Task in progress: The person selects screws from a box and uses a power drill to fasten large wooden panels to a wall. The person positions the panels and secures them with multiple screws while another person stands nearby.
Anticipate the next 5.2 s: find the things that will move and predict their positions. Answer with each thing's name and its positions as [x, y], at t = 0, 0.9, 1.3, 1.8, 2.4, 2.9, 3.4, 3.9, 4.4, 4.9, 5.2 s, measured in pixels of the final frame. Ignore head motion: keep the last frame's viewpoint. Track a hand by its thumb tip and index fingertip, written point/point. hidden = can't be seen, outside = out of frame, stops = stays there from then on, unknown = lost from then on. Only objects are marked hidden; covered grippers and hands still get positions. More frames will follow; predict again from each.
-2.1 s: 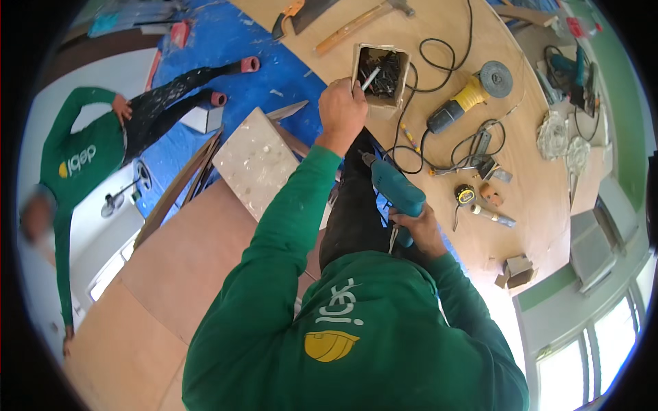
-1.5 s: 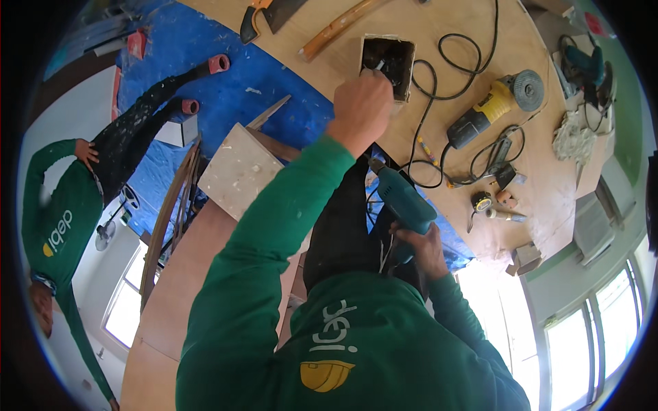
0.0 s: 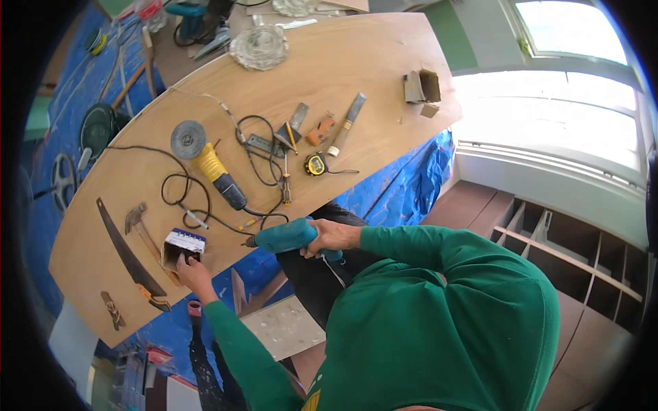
teal power drill: [288, 236] [265, 220] [195, 206] [199, 211] stops
brown cardboard box of screws: [422, 88] [422, 88] [422, 88] [422, 88] [422, 88] [422, 88] [422, 88] [419, 88] [395, 107] [295, 208] [246, 272]
left hand: [190, 260]/[181, 255] [264, 282]/[261, 280] [317, 309]/[310, 306] [248, 306]/[248, 304] [271, 322]/[274, 319] [227, 312]/[227, 310] [306, 334]/[299, 330] [306, 277]/[300, 281] [370, 147]/[334, 139] [289, 233]/[262, 208] [245, 282]/[228, 259]
right hand: [309, 255]/[295, 240] [303, 228]/[290, 221] [221, 207]/[217, 202] [242, 185]/[248, 190] [338, 206]/[345, 207] [405, 168]/[399, 174] [421, 130]/[415, 133] [423, 104]/[421, 104] [411, 118]/[404, 115] [327, 188]/[318, 184] [287, 239]/[266, 225]

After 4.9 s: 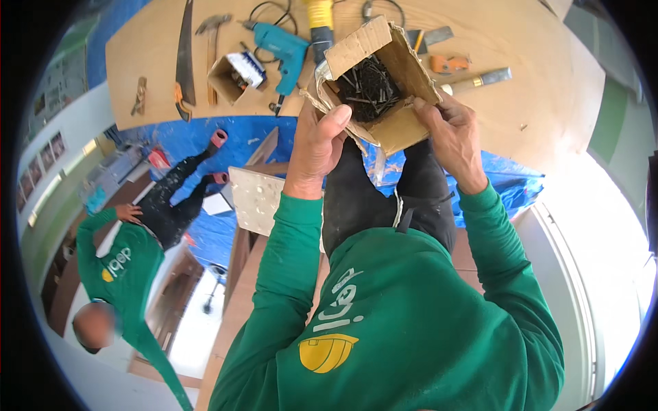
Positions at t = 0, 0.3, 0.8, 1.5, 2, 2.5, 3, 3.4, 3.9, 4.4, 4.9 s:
brown cardboard box of screws: [374, 86] [268, 110] [222, 135] [287, 151] [340, 148] [336, 164] [236, 129] [240, 126] [242, 120] [257, 138] [247, 139]
left hand: [345, 108]/[340, 70] [260, 123]/[266, 93] [220, 132]/[243, 103] [256, 141]/[305, 110] [308, 140]/[345, 121] [336, 169]/[346, 122] [249, 138]/[272, 113] [248, 138]/[272, 120] [257, 132]/[275, 105] [265, 141]/[289, 112] [244, 138]/[273, 110]
right hand: [421, 104]/[415, 96] [336, 101]/[326, 67] [267, 105]/[268, 94] [329, 186]/[320, 160] [396, 170]/[394, 144] [358, 166]/[360, 158] [271, 124]/[265, 107] [249, 113]/[249, 104] [292, 140]/[279, 114] [297, 138]/[296, 128] [262, 122]/[269, 113]

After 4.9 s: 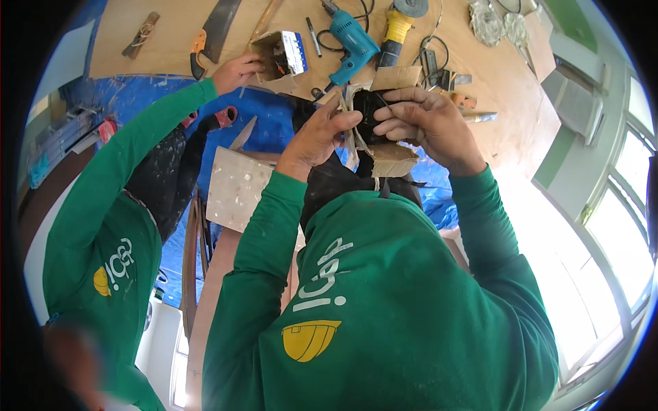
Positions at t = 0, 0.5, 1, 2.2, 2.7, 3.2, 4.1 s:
brown cardboard box of screws: [380, 115] [369, 117] [362, 122] [286, 103] [277, 77] [283, 56] [283, 50]
black screws: [385, 103] [380, 93] [368, 94] [349, 96] [332, 78] [287, 48] hidden
left hand: [355, 112]/[362, 96] [347, 113]/[353, 93] [340, 120]/[342, 100] [261, 115]/[277, 99] [260, 91]/[266, 78] [265, 63]/[267, 59] [338, 241]/[342, 243]
right hand: [402, 107]/[389, 100] [397, 90]/[375, 87] [381, 95]/[361, 92] [362, 86]/[342, 92] [325, 79]/[323, 78] [301, 55]/[302, 47] [366, 91]/[361, 83]

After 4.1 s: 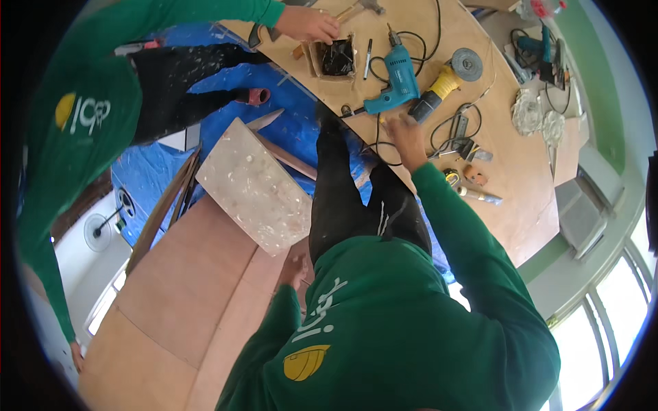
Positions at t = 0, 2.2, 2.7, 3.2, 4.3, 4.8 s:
teal power drill: [399, 75] [273, 186] [258, 190] [259, 188] [249, 182] [254, 189]
paint-spattered wooden stool: [257, 185] [257, 185] [257, 185] [257, 185] [257, 185] [273, 188]
right hand: [391, 129]/[390, 121] [285, 193]/[277, 175] [263, 197]/[255, 184] [261, 197]/[249, 184] [251, 197]/[238, 189] [255, 200]/[242, 191]

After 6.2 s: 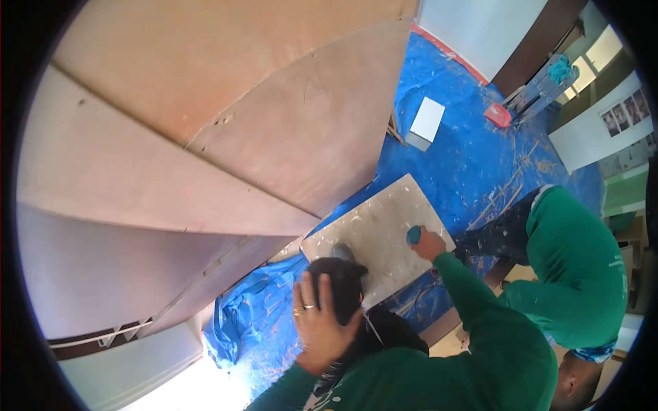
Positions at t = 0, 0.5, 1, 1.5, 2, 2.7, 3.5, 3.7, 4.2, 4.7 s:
teal power drill: [414, 236] [426, 236] hidden hidden hidden hidden [495, 230] [502, 234] [516, 242] hidden
left hand: [357, 312]/[322, 276] [373, 282]/[363, 240] unknown
right hand: [417, 246]/[423, 229] [429, 245]/[437, 232] [469, 221]/[486, 209] [484, 154]/[491, 141] [490, 181]/[494, 167] [498, 227]/[505, 210] [503, 235]/[510, 220] [507, 239]/[511, 227] [518, 253]/[523, 244] [509, 257]/[519, 239]

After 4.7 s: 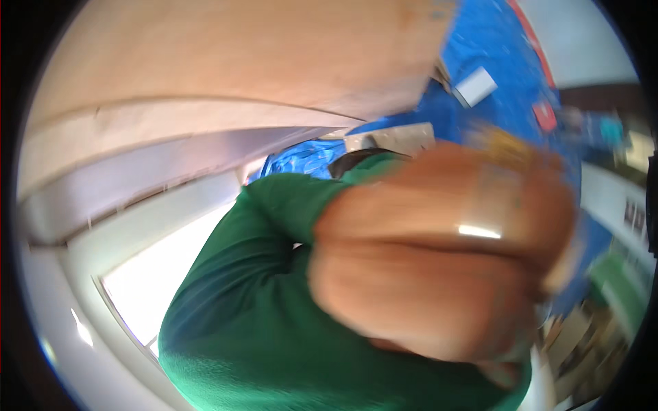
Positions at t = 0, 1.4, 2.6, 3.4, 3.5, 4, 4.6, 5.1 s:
left hand: [552, 358]/[537, 325] outside unknown
right hand: [450, 203]/[466, 200] [455, 131]/[468, 116] [466, 147]/[475, 129] [474, 163]/[482, 146] [474, 165]/[483, 148] [465, 181]/[477, 168] [476, 181]/[485, 165] [460, 174]/[471, 163]

